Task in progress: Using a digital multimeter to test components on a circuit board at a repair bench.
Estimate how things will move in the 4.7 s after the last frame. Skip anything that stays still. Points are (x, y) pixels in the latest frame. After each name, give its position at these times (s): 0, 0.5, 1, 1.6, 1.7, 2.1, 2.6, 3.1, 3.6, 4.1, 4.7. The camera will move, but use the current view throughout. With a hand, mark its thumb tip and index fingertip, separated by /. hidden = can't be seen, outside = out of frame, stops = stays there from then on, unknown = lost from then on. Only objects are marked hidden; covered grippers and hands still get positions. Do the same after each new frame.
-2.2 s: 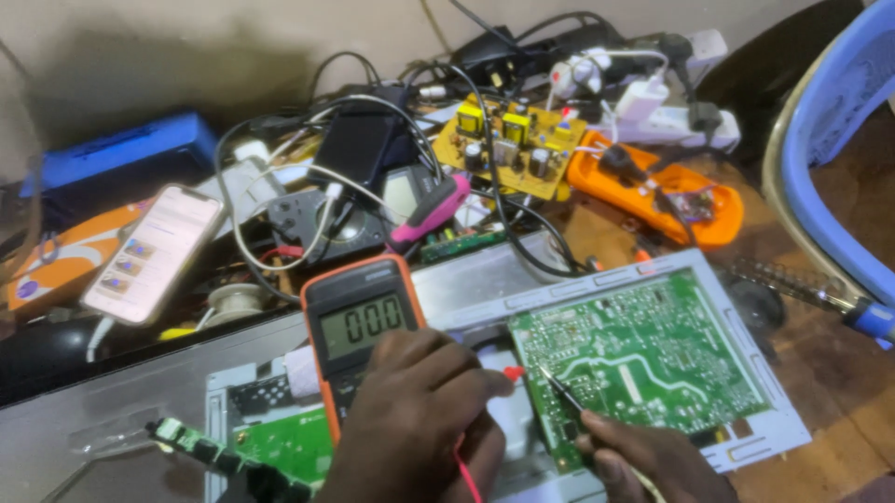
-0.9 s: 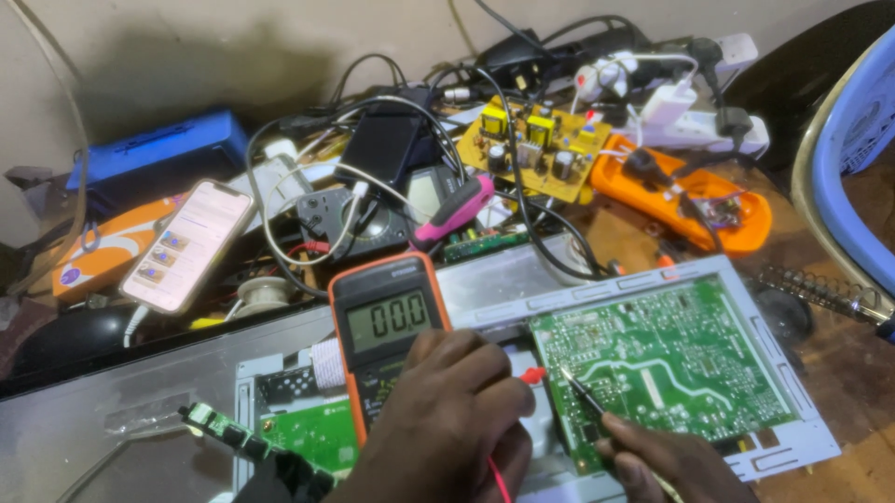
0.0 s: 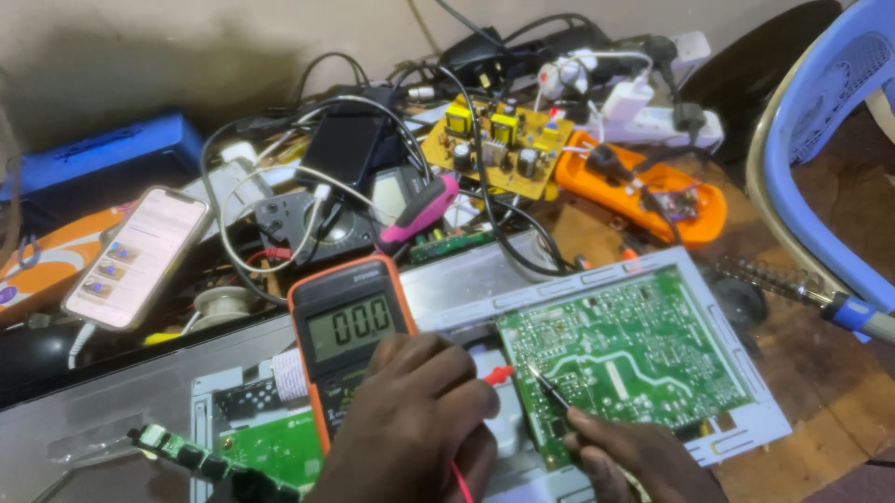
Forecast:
black test probe with taped end: (579, 422) (578, 422) (579, 423) (579, 422) (580, 422) (582, 420) (582, 419) (580, 420) (580, 422) (589, 435) (647, 490)
left hand: (487, 417)/(480, 417) (490, 424)/(480, 416) (485, 419)/(482, 416) (481, 424)/(481, 420) (486, 422)/(481, 419) (485, 418)/(476, 418) (481, 420)/(479, 419) (476, 422)/(480, 419) (479, 421)/(484, 418) (471, 421)/(485, 430) (481, 432)/(483, 440)
right hand: (596, 467)/(575, 415) (595, 466)/(574, 412) (597, 467)/(577, 412) (595, 465)/(573, 413) (594, 466)/(573, 413) (598, 464)/(579, 412) (596, 463)/(578, 409) (595, 465)/(575, 411) (588, 451)/(571, 414) (592, 461)/(571, 419) (637, 485)/(634, 465)

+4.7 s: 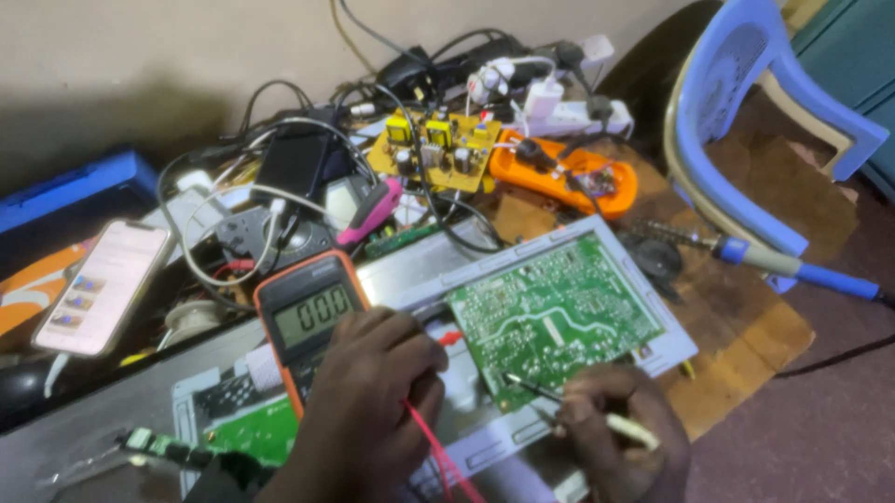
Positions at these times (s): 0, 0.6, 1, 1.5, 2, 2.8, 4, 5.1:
red test probe: (445, 341) (428, 368) (433, 378) (432, 368) (430, 366) (437, 393) (446, 389) (445, 382)
black test probe with taped end: (580, 408) (601, 412) (580, 395) (592, 392) (597, 391) (596, 411) (578, 418) (592, 411)
left hand: (436, 378)/(438, 384) (428, 390)/(447, 375) (446, 391)/(452, 383) (446, 387)/(456, 378) (446, 393)/(453, 384) (445, 418)/(444, 405) (460, 410)/(455, 399) (456, 403)/(461, 390)
right hand: (571, 404)/(570, 392) (568, 397)/(574, 384) (553, 395)/(562, 385) (573, 379)/(573, 372) (582, 385)/(575, 376) (574, 405)/(578, 396) (562, 420)/(558, 415) (575, 413)/(576, 401)

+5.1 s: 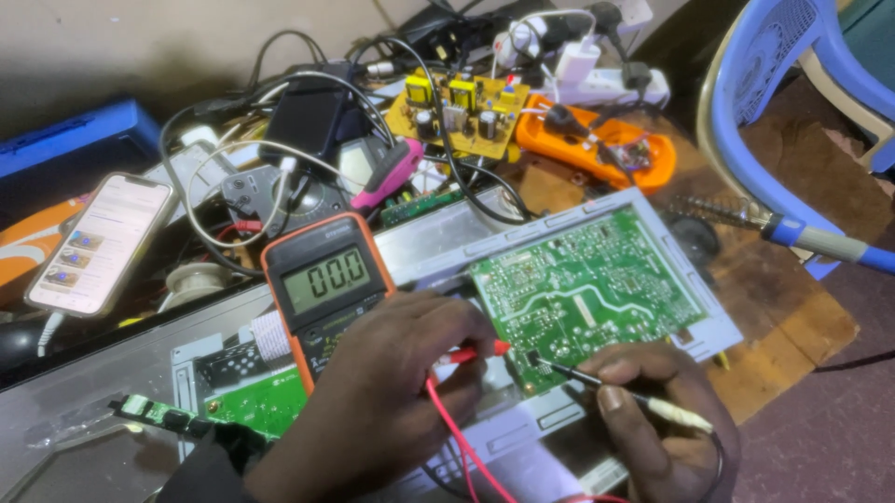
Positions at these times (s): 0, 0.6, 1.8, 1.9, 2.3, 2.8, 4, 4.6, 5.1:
red test probe: (468, 355) (472, 353) (470, 355) (471, 355) (471, 356) (473, 355) (473, 353) (487, 281) (485, 279)
black test probe with taped end: (626, 394) (601, 383) (601, 384) (601, 384) (600, 384) (601, 384) (600, 383) (610, 375) (609, 374)
left hand: (479, 378)/(486, 364) (489, 373)/(492, 356) (488, 375)/(489, 360) (488, 376)/(490, 361) (489, 376)/(491, 361) (490, 376)/(493, 359) (490, 377)/(492, 359) (465, 329)/(495, 280) (460, 341)/(493, 277)
right hand: (609, 395)/(608, 383) (580, 379)/(574, 365) (580, 379)/(573, 371) (579, 379)/(574, 370) (578, 378)/(572, 374) (578, 378)/(574, 372) (579, 377)/(574, 373) (592, 375)/(586, 365) (589, 372)/(587, 366)

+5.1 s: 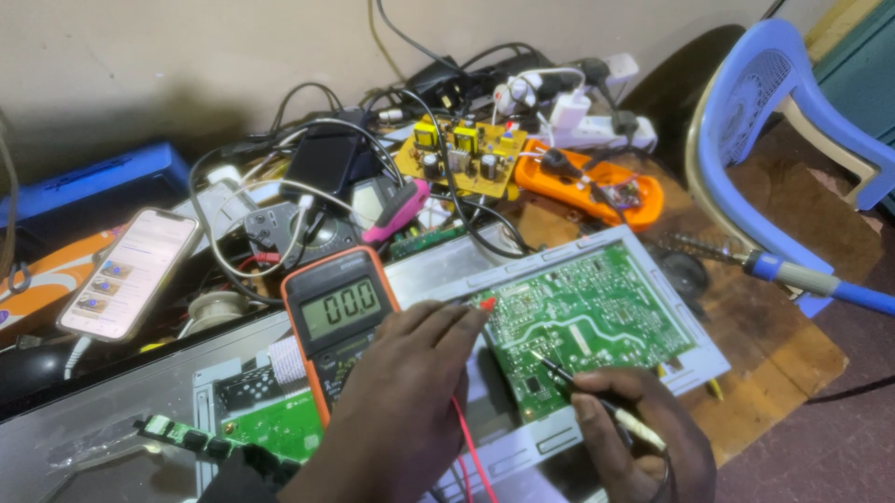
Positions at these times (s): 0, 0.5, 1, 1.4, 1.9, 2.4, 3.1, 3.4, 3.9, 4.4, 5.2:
orange digital multimeter: (358, 361) (358, 361) (358, 361) (358, 361) (358, 361) (358, 361) (358, 361) (358, 361) (400, 363) (426, 340) (434, 332)
red test probe: (482, 309) (483, 310) (483, 312) (487, 314) (487, 311) (487, 310) (476, 306) (291, 359) (283, 454) (297, 463) (322, 459)
black test probe with taped end: (598, 400) (591, 352) (555, 337) (553, 339) (556, 343) (555, 342) (565, 340) (525, 350) (502, 372) (495, 383) (472, 435)
left hand: (459, 367)/(490, 307) (462, 371)/(490, 313) (469, 393)/(489, 315) (493, 390)/(489, 316) (470, 362)/(490, 317) (471, 363)/(490, 317) (471, 360)/(484, 312) (322, 455)/(314, 371) outside/(288, 464) outside/(291, 482) outside/(328, 478)
right hand: (580, 398)/(578, 392) (582, 356)/(568, 334) (550, 355)/(542, 317) (551, 357)/(538, 325) (560, 363)/(542, 331) (559, 364)/(543, 332) (563, 354)/(550, 322) (529, 399)/(507, 353) (444, 406)/(472, 349) (471, 393)/(488, 355) (457, 454)/(451, 443)

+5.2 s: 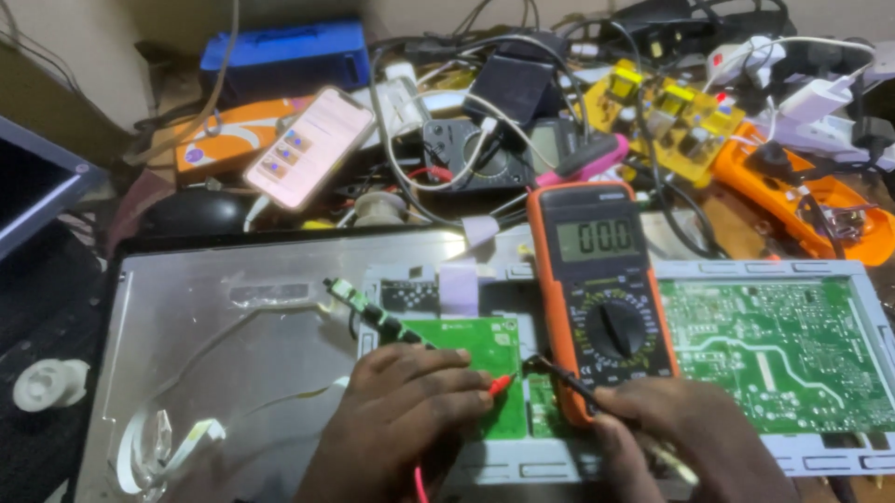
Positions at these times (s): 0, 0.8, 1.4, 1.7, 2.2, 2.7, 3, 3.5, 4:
red test probe: (494, 388) (489, 372) (493, 365) stops
black test probe with taped end: (608, 414) (573, 415) (563, 406) stops
left hand: (469, 422)/(492, 407) (464, 418)/(487, 390) (465, 414)/(487, 379) (472, 410)/(487, 374) (470, 410)/(487, 377) stops
right hand: (593, 426)/(577, 411) (574, 431)/(571, 428) (567, 414)/(562, 417) (558, 429)/(565, 423) (561, 421)/(565, 423) (557, 419)/(561, 424) (565, 411)/(563, 418) stops

